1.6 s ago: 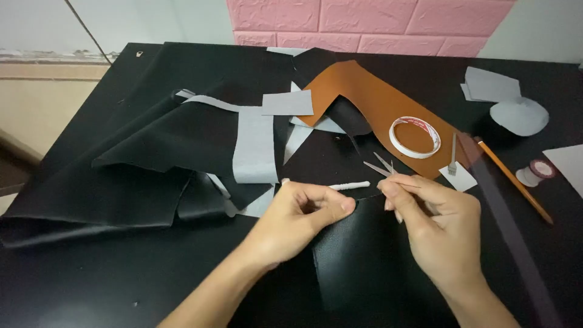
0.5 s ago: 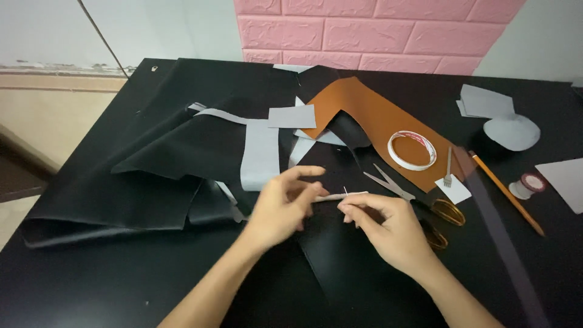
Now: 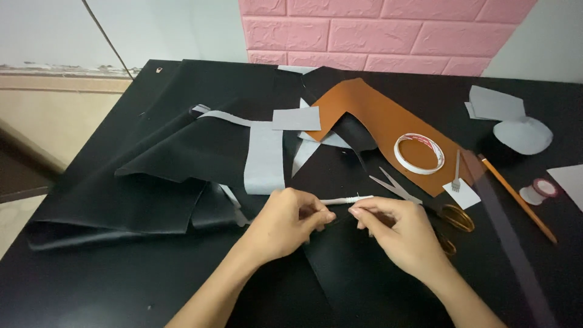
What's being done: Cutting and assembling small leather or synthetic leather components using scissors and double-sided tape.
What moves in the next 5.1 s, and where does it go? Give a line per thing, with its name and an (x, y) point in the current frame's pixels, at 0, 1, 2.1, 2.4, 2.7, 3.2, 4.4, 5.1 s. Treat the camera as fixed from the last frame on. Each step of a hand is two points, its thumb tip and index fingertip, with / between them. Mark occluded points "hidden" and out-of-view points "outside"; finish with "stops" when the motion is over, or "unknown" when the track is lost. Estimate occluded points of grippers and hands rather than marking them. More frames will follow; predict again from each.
scissors with amber handles: (426, 208) (426, 208) (442, 228) (456, 235) (403, 276) (390, 274) (386, 264) (381, 263)
sewing needle: (357, 199) (366, 234) (362, 245) stops
small black leather piece with grey backing: (351, 255) (361, 259) (365, 263) (364, 263) (363, 265) (362, 266) (361, 264) (358, 264)
left hand: (334, 216)/(330, 226) (330, 228)/(325, 228) (327, 222)/(327, 216) (324, 223)/(323, 222) (325, 223)/(327, 218) (324, 224)/(323, 224) (322, 219)/(319, 222) (322, 219)/(318, 221)
right hand: (355, 214)/(346, 211) (381, 237)/(393, 245) (458, 254)/(451, 214) (473, 269)/(471, 221) (428, 299)/(414, 255) (410, 295)/(401, 256) (408, 284)/(398, 254) (401, 281)/(392, 249)

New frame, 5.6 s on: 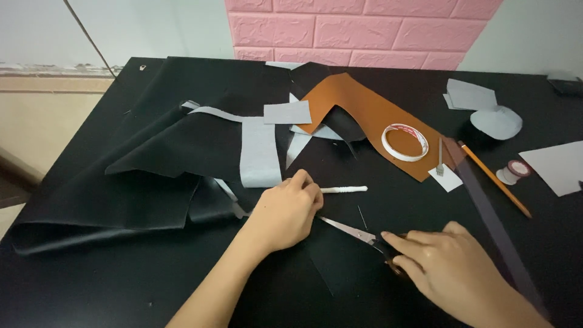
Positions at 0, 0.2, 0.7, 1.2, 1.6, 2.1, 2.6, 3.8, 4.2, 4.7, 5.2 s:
scissors with amber handles: (377, 243) (393, 230) (436, 212) (437, 207) (423, 193) (435, 200) stops
sewing needle: (363, 217) (363, 217) (363, 217) (363, 217) (363, 217) (363, 217) (361, 210) (362, 194) (356, 175) (338, 172) (335, 167)
small black leather piece with grey backing: (353, 250) (350, 232) (354, 229) (358, 237) (369, 234) (359, 234) (362, 250) (353, 250) (353, 250) (353, 250) (336, 249)
small white mallet: (332, 190) (332, 190) (332, 190) (338, 191) (357, 177) stops
left hand: (316, 204)/(315, 207) (311, 183)/(309, 182) (305, 180)/(307, 167) (331, 225)/(325, 209) (327, 219)/(336, 211) (328, 229)/(318, 223) (351, 268)/(336, 243) (349, 203)/(349, 207) (337, 190)/(335, 197) (328, 183)/(330, 195) (328, 180)/(329, 190)
right hand: (397, 260)/(383, 235) (413, 257)/(396, 218) (448, 244)/(442, 204) (452, 247)/(462, 252) (426, 216)/(419, 199) (387, 215)/(385, 197) (375, 217)/(369, 221) (354, 209)/(348, 209) (357, 199)/(355, 215) (340, 221)/(332, 222) (329, 228)/(322, 226)

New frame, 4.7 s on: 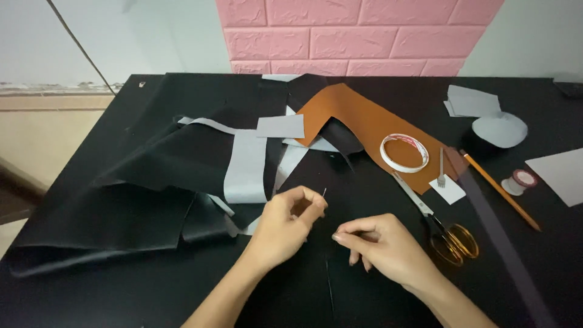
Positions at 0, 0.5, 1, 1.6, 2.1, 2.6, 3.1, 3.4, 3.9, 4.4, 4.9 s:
sewing needle: (323, 194) (316, 192) (344, 215) (359, 218) (355, 215) (357, 214) (357, 215) (354, 212) (350, 211) stops
small black leather piece with grey backing: (339, 278) (328, 271) (376, 263) (369, 267) (367, 266) (367, 262) (366, 263) stops
left hand: (323, 199)/(325, 211) (322, 196)/(324, 206) (349, 225)/(355, 224) (363, 231)/(369, 241) (359, 228)/(364, 233) (363, 233)/(367, 240) stops
right hand: (336, 237)/(329, 237) (325, 245)/(318, 243) (366, 230)/(363, 259) (373, 241)/(384, 272) (377, 235)/(384, 271) (375, 239)/(376, 269) (376, 238)/(380, 269) (375, 238)/(377, 269) (376, 237)/(377, 267) (376, 239)/(368, 264) (375, 239)/(368, 264)

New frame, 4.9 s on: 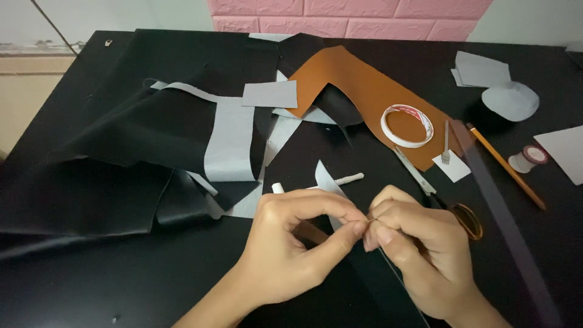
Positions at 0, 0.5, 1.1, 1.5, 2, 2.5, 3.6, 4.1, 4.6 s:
sewing needle: (370, 220) (369, 221) (369, 221) (365, 220) (356, 211) (366, 229) (364, 204) (362, 204) (362, 224)
small black leather piece with grey backing: (369, 262) (368, 262) (368, 261) (369, 262) (365, 263) (366, 265) (358, 254) (356, 258) (358, 265)
left hand: (364, 222)/(368, 226) (364, 224)/(367, 226) (364, 224)/(368, 227) (359, 222)/(364, 226) (352, 213)/(359, 212) (361, 228)/(369, 223) (362, 213)/(365, 205) (354, 209)/(365, 199) (370, 223)/(371, 239)
right hand: (377, 226)/(367, 253) (378, 226)/(367, 250) (378, 226)/(367, 250) (372, 225)/(364, 253) (369, 232)/(361, 256) (368, 237)/(369, 263) (374, 210)/(365, 209) (365, 229)/(367, 244) (360, 242)/(365, 230)

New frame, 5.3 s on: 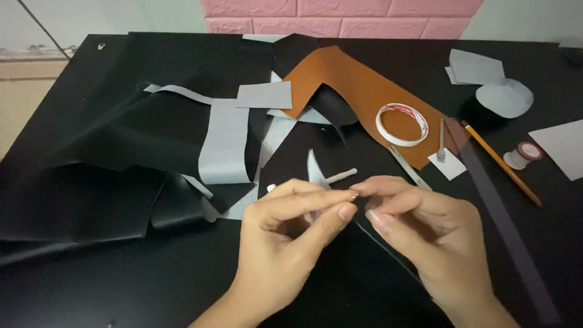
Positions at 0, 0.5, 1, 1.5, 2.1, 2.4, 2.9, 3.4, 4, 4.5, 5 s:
sewing needle: (353, 197) (363, 207) (363, 208) (364, 210) (365, 210) (365, 210) (365, 209) (364, 209) (366, 210) (364, 208) (359, 206)
left hand: (350, 210)/(353, 192) (359, 220)/(358, 206) (360, 216)/(363, 211) (358, 219)/(362, 208) (359, 219)/(360, 211) (359, 221)/(362, 210) (360, 220)/(360, 209) (358, 218)/(361, 207) (359, 222)/(361, 207) (360, 220)/(359, 208) (350, 213)/(355, 198)
right hand: (373, 218)/(366, 220) (377, 220)/(374, 223) (376, 219)/(372, 217) (375, 218)/(370, 215) (376, 217)/(374, 216) (375, 218)/(373, 220) (376, 215)/(370, 215) (376, 215)/(368, 210) (372, 218)/(364, 216) (371, 212)/(360, 209) (367, 210)/(353, 195)

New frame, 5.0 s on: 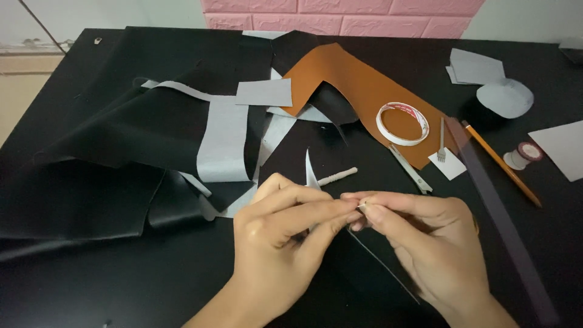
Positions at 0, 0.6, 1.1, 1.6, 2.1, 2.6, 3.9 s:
sewing needle: (360, 206) (352, 205) (352, 204) (347, 199) (347, 198) (352, 200) hidden
small black leather piece with grey backing: (351, 251) (349, 259) (348, 260) (347, 255) (344, 257) (343, 258) (350, 223)
left hand: (351, 213)/(356, 198) (347, 213)/(350, 198) (347, 208)/(346, 201) (341, 205)/(345, 191) (344, 204)/(347, 194) (348, 204)/(351, 205) (348, 239)/(338, 218)
right hand: (367, 210)/(353, 195) (367, 203)/(364, 191) (364, 202)/(350, 204) (362, 207)/(346, 189) (358, 209)/(349, 189) (353, 217)/(350, 192) (374, 177)/(376, 151)

